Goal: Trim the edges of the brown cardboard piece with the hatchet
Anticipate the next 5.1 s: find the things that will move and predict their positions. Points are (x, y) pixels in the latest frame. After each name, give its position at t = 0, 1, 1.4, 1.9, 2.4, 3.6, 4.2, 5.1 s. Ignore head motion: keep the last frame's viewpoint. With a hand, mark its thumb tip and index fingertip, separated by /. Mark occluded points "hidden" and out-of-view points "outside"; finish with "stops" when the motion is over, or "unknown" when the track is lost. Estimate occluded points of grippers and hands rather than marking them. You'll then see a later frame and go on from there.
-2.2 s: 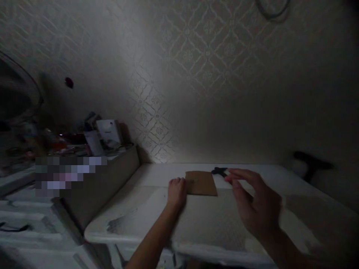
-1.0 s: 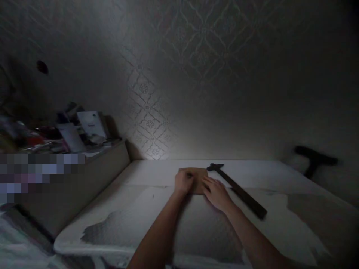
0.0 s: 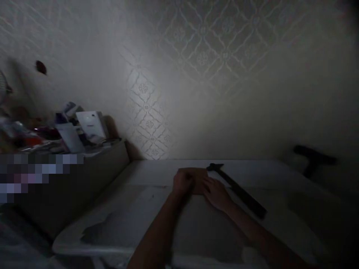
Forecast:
dark hammer-like hatchet: (234, 187) (222, 187) (212, 179) stops
left hand: (190, 179)/(193, 176) (194, 188)/(187, 170) (194, 190)/(179, 173) stops
right hand: (203, 187)/(199, 181) (218, 186)/(214, 182) (214, 187)/(207, 171) (213, 188)/(206, 174) stops

